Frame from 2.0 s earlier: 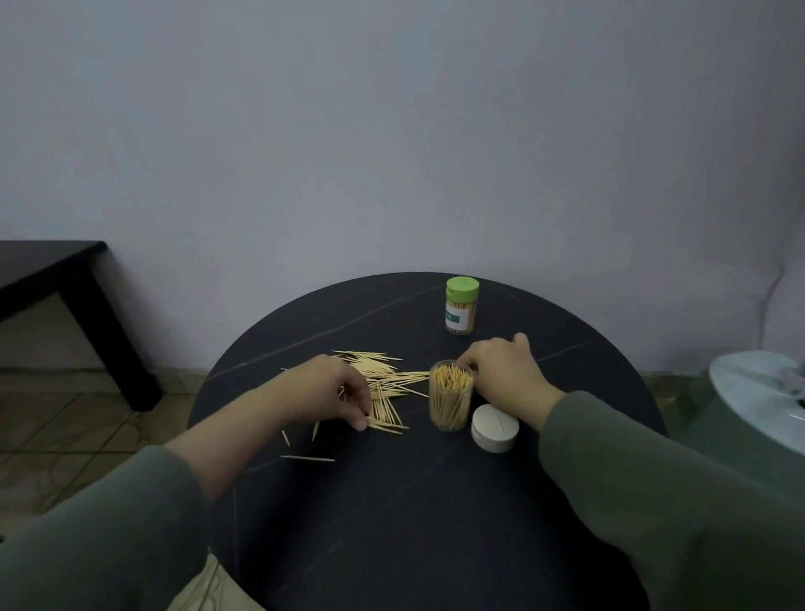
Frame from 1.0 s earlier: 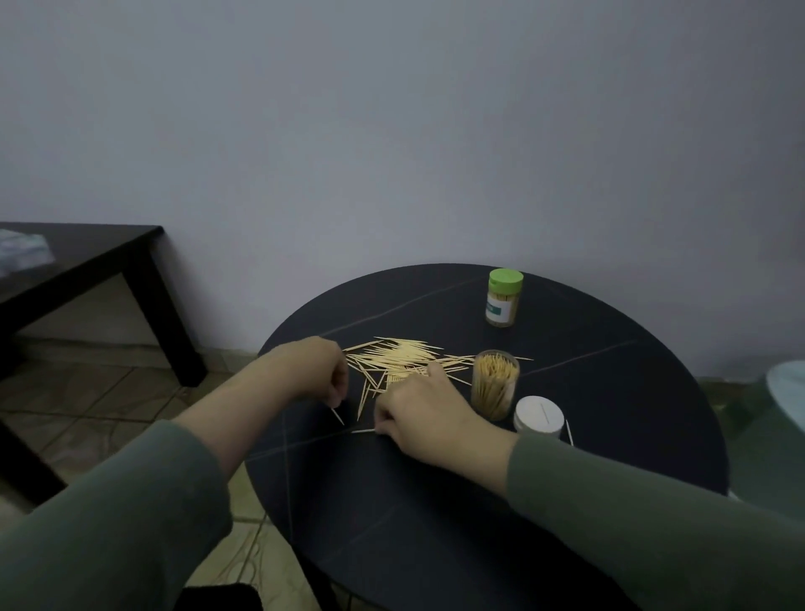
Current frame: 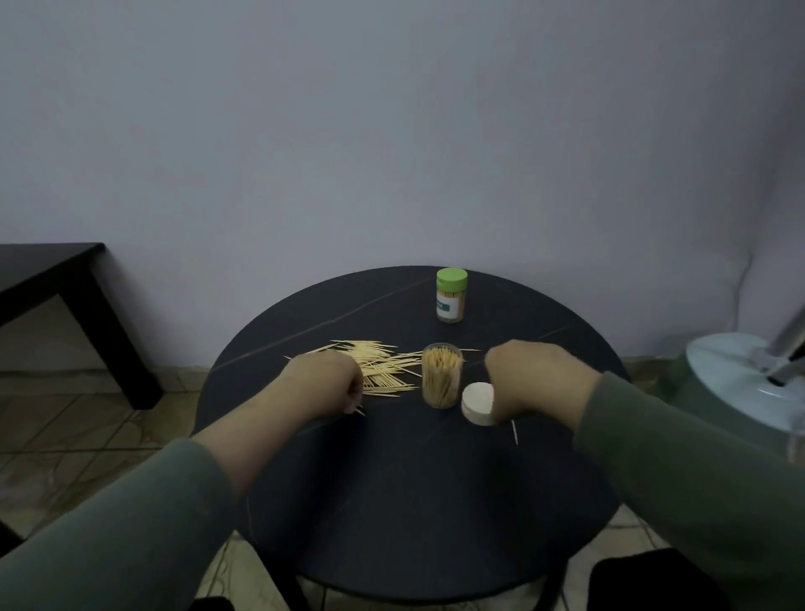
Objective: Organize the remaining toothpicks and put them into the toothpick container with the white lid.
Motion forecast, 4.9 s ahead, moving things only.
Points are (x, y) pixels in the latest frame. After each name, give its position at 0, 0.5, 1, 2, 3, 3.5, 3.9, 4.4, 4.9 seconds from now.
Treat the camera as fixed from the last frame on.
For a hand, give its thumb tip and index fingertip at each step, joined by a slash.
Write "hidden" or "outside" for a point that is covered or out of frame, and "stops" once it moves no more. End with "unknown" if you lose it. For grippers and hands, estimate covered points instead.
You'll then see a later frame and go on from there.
pile of loose toothpicks: (371, 365) (388, 363) (389, 361) (372, 350) (375, 345) (346, 342) stops
small bunch of toothpicks: hidden hidden hidden hidden hidden (402, 363) (407, 362) (409, 314) (420, 304)
small bunch of toothpicks: hidden hidden hidden hidden hidden (428, 351) (439, 341) (445, 309) (437, 313)
left hand: (349, 397)/(356, 401) (376, 382)/(382, 378) (379, 380)/(379, 363) (393, 362)/(391, 355) (398, 359)/(392, 357) (402, 355)/(398, 356) (401, 355)/(405, 351) (407, 318)/(406, 311) (417, 299)/(427, 294)
right hand: (490, 412)/(495, 386) (518, 396)/(522, 386) (447, 357)/(441, 342) (421, 352)/(408, 347) (430, 351)/(421, 348) (434, 346)/(427, 345) (442, 340)/(436, 334) (450, 317)/(446, 311) (437, 320)/(426, 310)

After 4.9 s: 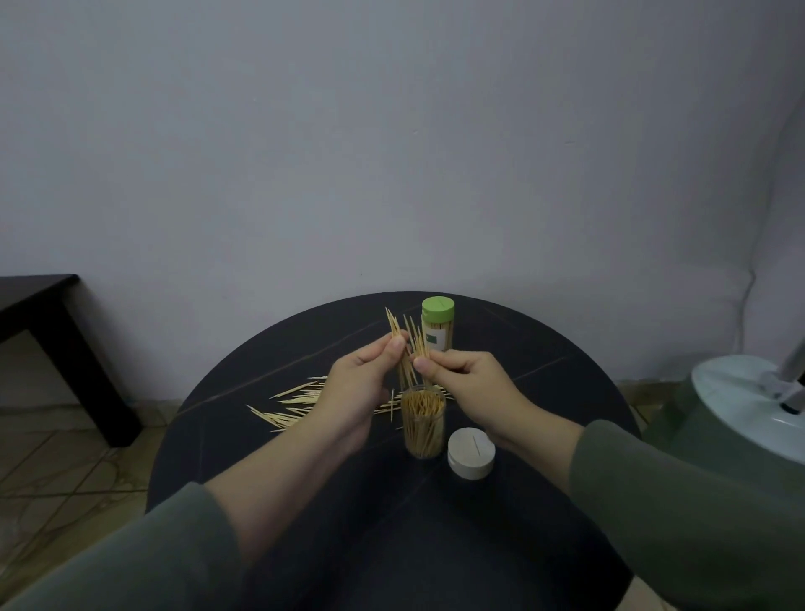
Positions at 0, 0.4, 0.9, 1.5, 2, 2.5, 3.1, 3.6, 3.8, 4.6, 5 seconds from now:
clear toothpick container: (424, 423) (424, 423) (424, 423) (424, 423) (423, 427) (423, 427) (419, 429) (415, 448) stops
pile of loose toothpicks: (297, 406) (297, 406) (297, 406) (297, 406) (297, 406) (297, 406) (297, 406) (297, 406) (297, 406) (337, 398) (351, 393)
small bunch of toothpicks: (400, 343) (403, 354) (409, 368) (419, 381) (420, 391) hidden hidden hidden hidden hidden hidden
small bunch of toothpicks: (419, 353) (426, 372) (429, 382) (430, 388) (428, 393) hidden hidden hidden hidden hidden hidden
left hand: (395, 338)/(408, 331) (404, 352)/(417, 344) (412, 364)/(420, 357) (419, 379)/(427, 373) (420, 380)/(423, 349) (418, 409)/(431, 388) (411, 422)/(429, 383) (408, 437)/(424, 406) (381, 393)/(393, 374) (357, 414)/(353, 363) (371, 399)/(363, 369)
right hand: (418, 361)/(407, 348) (424, 376)/(413, 368) (424, 392)/(415, 388) (433, 398)/(415, 392) (418, 392)/(415, 371) (411, 424)/(411, 382) (409, 426)/(407, 384) (417, 454)/(404, 400) (430, 404)/(414, 378) (406, 399)/(431, 358) (416, 388)/(417, 376)

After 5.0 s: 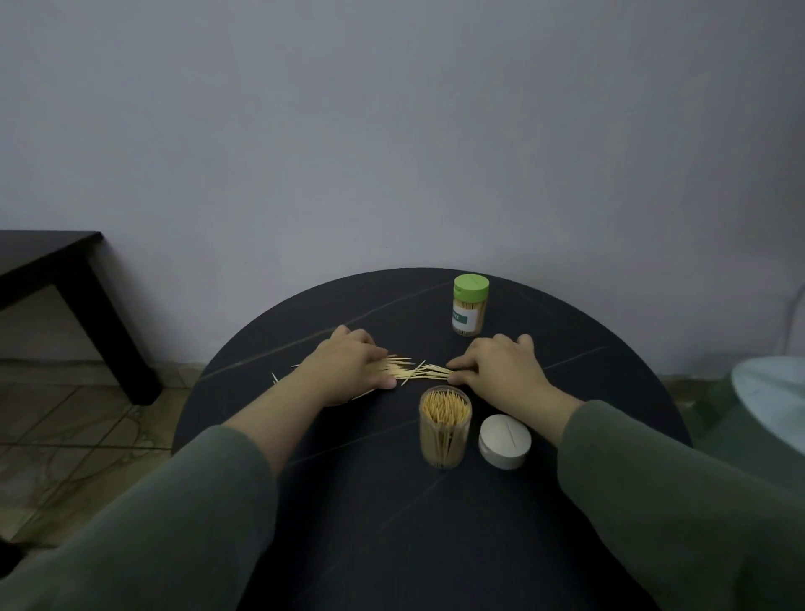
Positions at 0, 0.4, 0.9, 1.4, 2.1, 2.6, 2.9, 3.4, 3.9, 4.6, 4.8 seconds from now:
pile of loose toothpicks: (392, 372) (331, 395) stops
small bunch of toothpicks: hidden (408, 375) (411, 376) (423, 372) (418, 328) (427, 337) (433, 346) (435, 341) (425, 355) (438, 368) (439, 374)
small bunch of toothpicks: hidden (442, 376) (446, 378) (457, 371) (465, 321) (449, 334) (451, 347) (450, 383) (448, 397) hidden hidden
left hand: (398, 377)/(389, 346) (406, 369)/(406, 363) (415, 370)/(409, 365) (425, 361)/(424, 357) (422, 321)/(431, 314) (430, 338)/(447, 332) (437, 348)/(453, 341) (436, 339)/(449, 335) (427, 350)/(438, 343) (441, 370)/(458, 366) (442, 378)/(456, 374)
right hand: (445, 370)/(445, 356) (452, 365)/(443, 359) (461, 371)/(450, 364) (466, 362)/(458, 354) (467, 326)/(462, 312) (451, 342)/(441, 329) (452, 358)/(445, 342) (446, 385)/(435, 375) (451, 401)/(436, 382) (440, 391)/(432, 368) (451, 358)/(439, 325)

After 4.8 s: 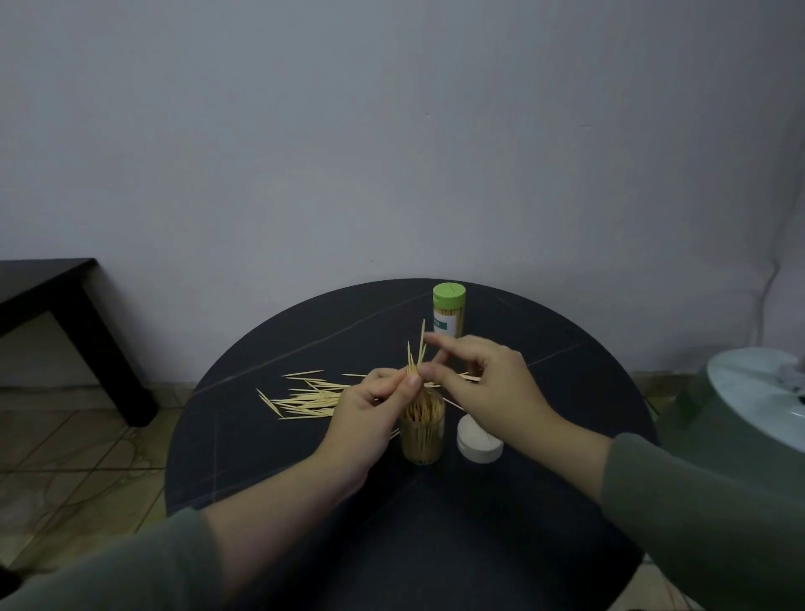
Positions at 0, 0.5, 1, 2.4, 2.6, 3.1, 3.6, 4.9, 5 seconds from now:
left hand: (416, 380)/(431, 376) (430, 400)/(425, 370) (444, 435)/(419, 366) (441, 430)/(426, 381) (442, 432)/(431, 392) (433, 427)/(428, 382) (426, 427)/(429, 383) (390, 442)/(385, 428) (391, 432)/(389, 428)
right hand: (418, 360)/(410, 331) (417, 367)/(409, 352) (429, 357)/(431, 319) (415, 431)/(402, 353) (404, 444)/(384, 363) (411, 420)/(398, 351) (411, 421)/(401, 401) (446, 398)/(453, 377) (446, 396)/(454, 379)

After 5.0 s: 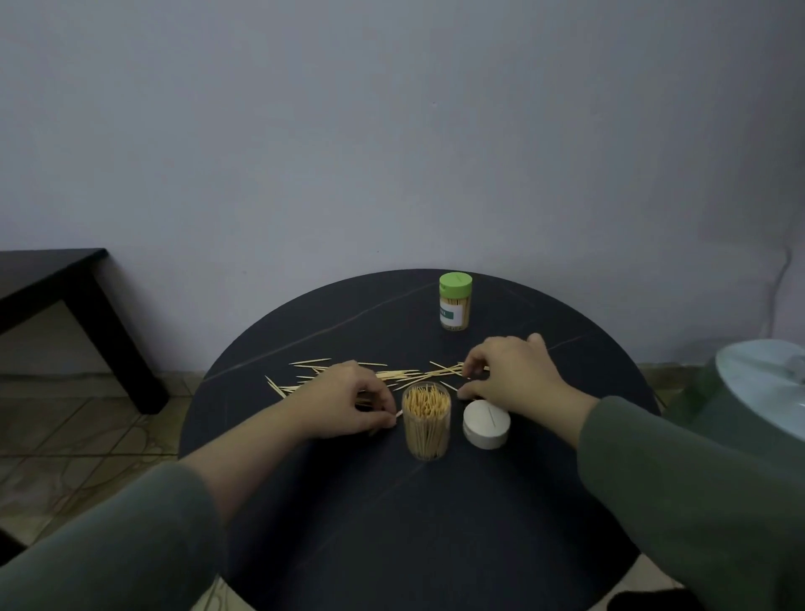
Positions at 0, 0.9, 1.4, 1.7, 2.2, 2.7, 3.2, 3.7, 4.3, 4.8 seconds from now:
small bunch of toothpicks: hidden (413, 374) (415, 375) (416, 374) (404, 375) (400, 331) (409, 336) (418, 369) (419, 382) (419, 386)
small bunch of toothpicks: hidden (443, 369) (441, 374) (446, 377) (453, 362) (459, 340) (435, 335) (434, 366) (430, 382) (432, 386)
left hand: (397, 418)/(396, 414) (405, 372)/(406, 367) (408, 373)/(410, 364) (411, 373)/(405, 365) (398, 371)/(388, 380) (401, 332)/(407, 330) (410, 341)/(424, 335) (419, 383)/(433, 376) (421, 382)/(428, 366) (414, 379)/(431, 350)
right hand: (452, 384)/(460, 367) (453, 365)/(446, 354) (452, 368)/(450, 361) (464, 372)/(454, 358) (465, 359)/(456, 352) (449, 323)/(441, 317) (428, 333)/(416, 325) (428, 366)/(424, 364) (418, 373)/(416, 367) (412, 410)/(414, 344)

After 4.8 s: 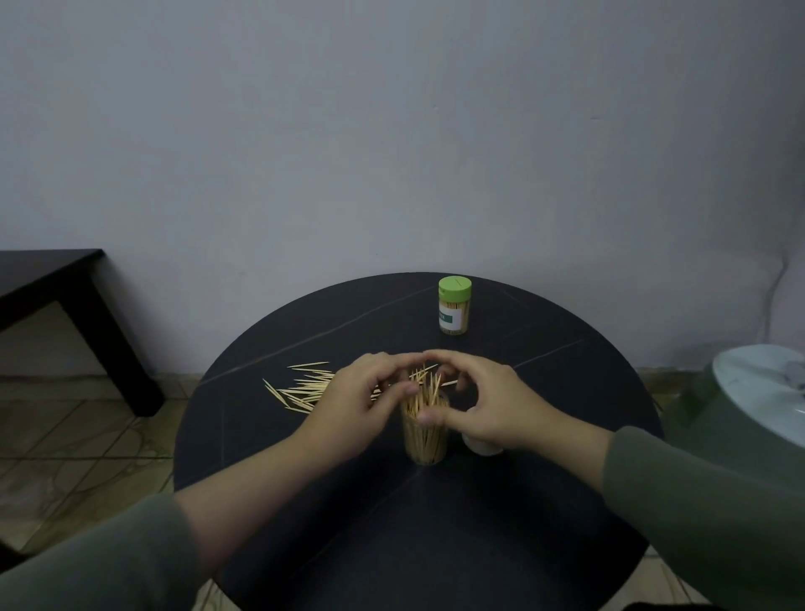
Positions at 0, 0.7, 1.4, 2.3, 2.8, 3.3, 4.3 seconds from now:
clear toothpick container: (425, 427) (424, 421) (417, 420) (424, 423) (405, 438) stops
left hand: (413, 384)/(431, 354) (434, 409)/(444, 370) (420, 404)/(426, 359) (412, 439)/(426, 394) (308, 381)/(340, 360) (255, 383)/(278, 380) (320, 401)/(314, 346)
right hand: (412, 415)/(413, 348) (408, 421)/(414, 393) (397, 422)/(403, 387) (395, 428)/(410, 399) (396, 364)/(391, 372) (361, 408)/(349, 387) (352, 390)/(354, 358)

